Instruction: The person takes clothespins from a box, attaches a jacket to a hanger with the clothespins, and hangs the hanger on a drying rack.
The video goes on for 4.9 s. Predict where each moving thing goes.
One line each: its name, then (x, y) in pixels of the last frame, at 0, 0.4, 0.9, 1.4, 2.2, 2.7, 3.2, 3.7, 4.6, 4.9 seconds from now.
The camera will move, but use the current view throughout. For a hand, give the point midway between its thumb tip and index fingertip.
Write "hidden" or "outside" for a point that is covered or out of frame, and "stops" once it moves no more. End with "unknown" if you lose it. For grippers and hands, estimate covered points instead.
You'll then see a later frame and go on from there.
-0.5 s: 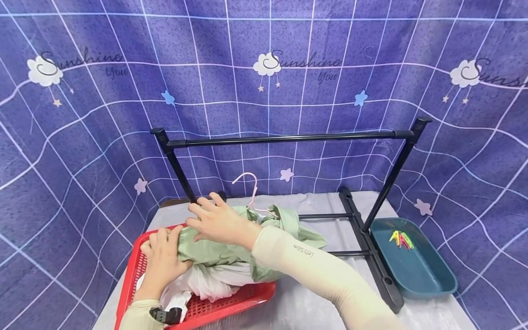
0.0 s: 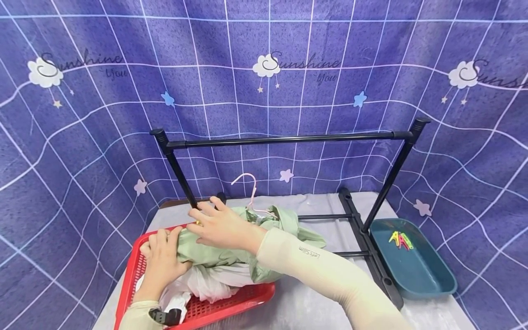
right hand: (189, 234) (190, 240) (194, 240) (201, 239) (214, 239) (221, 239) (230, 238) (240, 235) (251, 231) (257, 230)

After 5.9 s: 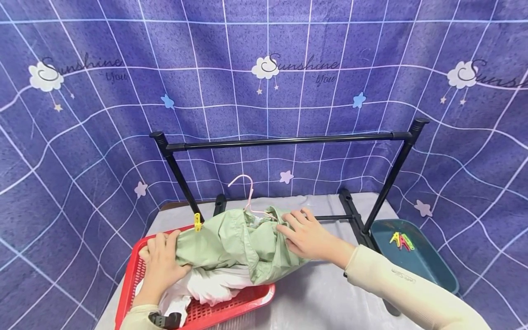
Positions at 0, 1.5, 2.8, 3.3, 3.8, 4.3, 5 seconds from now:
right hand: (277, 233) (300, 234) (324, 236) (333, 234) (341, 232) (346, 231) (354, 229)

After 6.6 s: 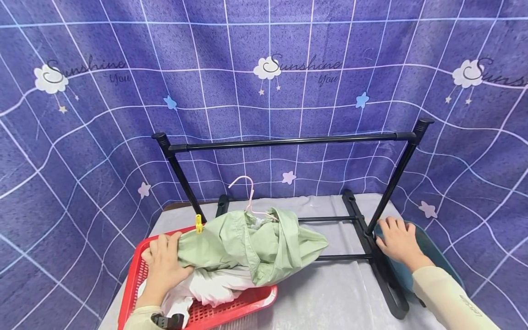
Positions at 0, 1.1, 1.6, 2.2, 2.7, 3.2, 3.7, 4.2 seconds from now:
right hand: (374, 230) (386, 229) (390, 232) (394, 234) (397, 236) (404, 239) stops

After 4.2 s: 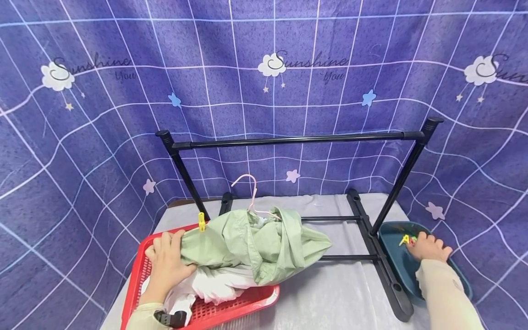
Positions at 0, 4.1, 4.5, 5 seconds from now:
pink-red clothespin: (412, 242) (403, 253) (403, 250) (402, 244)
right hand: (410, 240) (402, 256) (400, 251) (399, 243)

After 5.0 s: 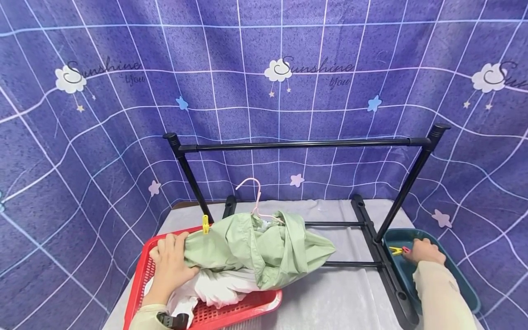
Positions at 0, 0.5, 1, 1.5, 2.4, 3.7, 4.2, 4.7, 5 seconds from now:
pink-red clothespin: (408, 251) (408, 245) (409, 241) (409, 241) (411, 243) (410, 243) (408, 242) (405, 242) (403, 240)
right hand: (404, 249) (405, 244) (406, 242) (407, 241) (409, 247) (408, 247) (405, 246) (401, 242) (399, 240)

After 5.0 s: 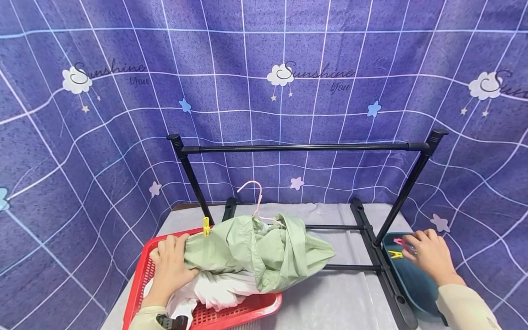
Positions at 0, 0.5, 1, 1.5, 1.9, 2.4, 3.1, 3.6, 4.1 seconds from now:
pink-red clothespin: (402, 243) (395, 240) (389, 238) (383, 236) (378, 235) (373, 234) (365, 235) (358, 236) (352, 239)
right hand: (398, 243) (392, 241) (387, 239) (380, 237) (376, 237) (370, 237) (362, 235) (356, 237) (349, 239)

